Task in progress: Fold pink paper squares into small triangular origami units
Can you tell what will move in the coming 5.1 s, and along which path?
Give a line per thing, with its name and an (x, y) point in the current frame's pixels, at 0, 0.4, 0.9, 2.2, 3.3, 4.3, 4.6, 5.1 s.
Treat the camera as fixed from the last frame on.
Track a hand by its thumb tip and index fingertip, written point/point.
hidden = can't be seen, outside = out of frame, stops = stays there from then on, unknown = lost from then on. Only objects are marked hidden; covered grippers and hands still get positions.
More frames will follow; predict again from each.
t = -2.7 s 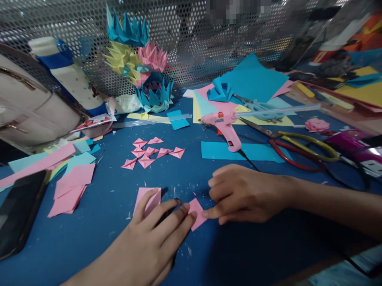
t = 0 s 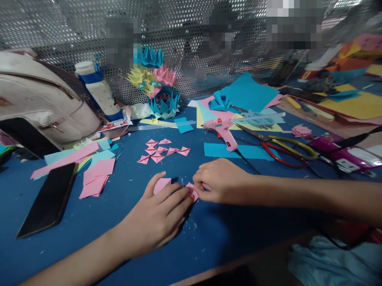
left hand: (185, 215)/(196, 197) (183, 218)/(198, 201) (188, 217)/(201, 200) (187, 216)/(200, 199) (187, 219)/(201, 201) (175, 207)/(188, 204) (179, 211)/(190, 200) (186, 230)/(199, 211)
right hand: (198, 189)/(207, 192) (196, 194)/(192, 193) (194, 194)/(195, 194) (190, 193)/(193, 194) (195, 195)/(195, 192) (201, 198)/(202, 198) (196, 192)/(195, 190) (188, 187)/(183, 184)

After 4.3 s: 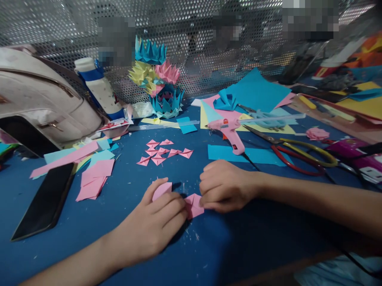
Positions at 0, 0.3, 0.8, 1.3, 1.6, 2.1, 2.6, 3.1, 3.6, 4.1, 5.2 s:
folded pink paper piece: (193, 206) (193, 205) (192, 207) (191, 207) (190, 202) (188, 201) (190, 203) (192, 205) stops
left hand: (175, 216)/(189, 213) (179, 221)/(191, 209) (186, 242)/(201, 221) (194, 268)/(211, 245) (188, 253)/(206, 233) (183, 232)/(196, 215) (183, 230)/(198, 212) (179, 227)/(192, 204) (181, 226)/(194, 202) (181, 225)/(194, 202) (177, 228)/(193, 203)
right hand: (204, 207)/(205, 206) (198, 200)/(197, 197) (189, 193)/(184, 189) (192, 192)/(194, 194) (198, 192)/(200, 192) (193, 190)/(193, 191) (199, 192)/(201, 195) (191, 194)/(197, 195) (193, 192)/(196, 195) (196, 197)/(200, 197) (198, 202)/(204, 198)

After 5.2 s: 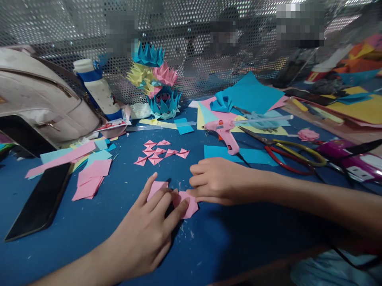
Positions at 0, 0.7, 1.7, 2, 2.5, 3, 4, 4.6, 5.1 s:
folded pink paper piece: (187, 204) (191, 206) (192, 208) (194, 207) (195, 207) (191, 201) (185, 207) stops
left hand: (172, 225)/(189, 201) (178, 229)/(191, 220) (176, 220)/(188, 207) (177, 224)/(191, 206) (178, 225)/(194, 206) (179, 217)/(191, 197) (178, 193)/(181, 193) (182, 193)/(184, 198) (183, 192)/(184, 198)
right hand: (193, 200)/(199, 197) (191, 194)/(193, 194) (194, 201)/(205, 202) (204, 200)/(211, 202) (203, 200)/(214, 201) (201, 192)/(205, 195) (190, 192)/(190, 194) (197, 212)/(192, 211) (199, 211)/(193, 211)

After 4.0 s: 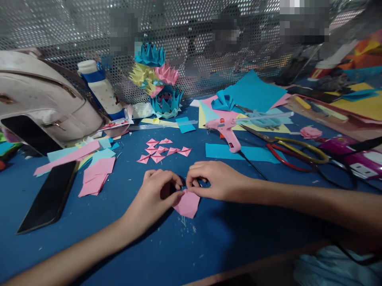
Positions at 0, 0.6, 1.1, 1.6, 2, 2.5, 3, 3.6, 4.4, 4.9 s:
left hand: (180, 189)/(183, 190) (184, 189)/(186, 194) (186, 188)/(186, 194) (183, 189)/(181, 196) (180, 203)/(186, 198) (176, 213)/(186, 202) (174, 222)/(184, 205) (176, 213)/(184, 199) stops
right hand: (192, 188)/(192, 190) (199, 207)/(194, 207) (201, 207)/(195, 207) (201, 207)/(196, 208) (201, 206)/(196, 207) (197, 198)/(192, 195) (198, 200)/(200, 197) (199, 199)/(195, 196) (200, 204)/(193, 201) (200, 200)/(212, 199)

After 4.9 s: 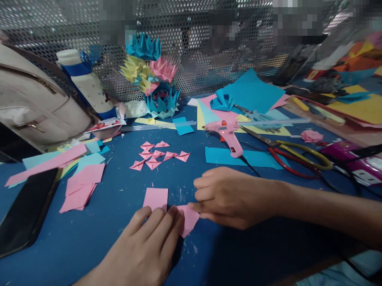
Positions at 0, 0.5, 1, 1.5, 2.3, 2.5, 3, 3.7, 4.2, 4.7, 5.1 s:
folded pink paper piece: (187, 219) (183, 211) (184, 208) (191, 219) (192, 220) (192, 219) (192, 219) (192, 219) (192, 220) stops
left hand: (175, 234)/(184, 215) (178, 225)/(184, 217) (179, 236)/(193, 220) (176, 242)/(194, 227) (179, 234)/(189, 219) (181, 236)/(188, 218) (182, 237)/(188, 217) (182, 244)/(188, 220) (182, 246)/(189, 222) (176, 245)/(187, 226) (176, 246)/(186, 225)
right hand: (201, 216)/(214, 214) (193, 215)/(197, 210) (188, 203)/(181, 196) (193, 201)/(186, 202) (188, 203)/(194, 204) (190, 198)/(194, 202) (193, 198)/(195, 203) (193, 207)/(206, 205) (186, 205)/(190, 200) (187, 202)/(189, 204) (185, 203)/(189, 206)

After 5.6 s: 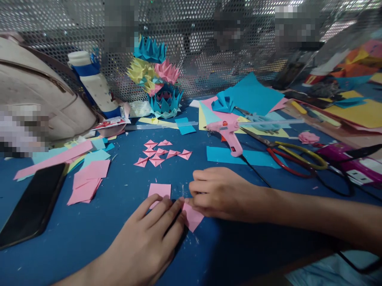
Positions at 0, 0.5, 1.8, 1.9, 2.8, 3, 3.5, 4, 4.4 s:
left hand: (178, 231)/(188, 214) (178, 233)/(189, 215) (179, 228)/(179, 223) (180, 228)/(186, 222) (188, 238)/(199, 220) (187, 233)/(200, 220) (182, 231)/(199, 220) stops
right hand: (192, 207)/(204, 205) (192, 211)/(195, 201) (198, 222)/(195, 216) (199, 222)/(197, 215) (193, 213)/(196, 211) (192, 211)/(195, 209) (198, 206)/(198, 207) (191, 213)/(195, 210) (188, 212)/(193, 207)

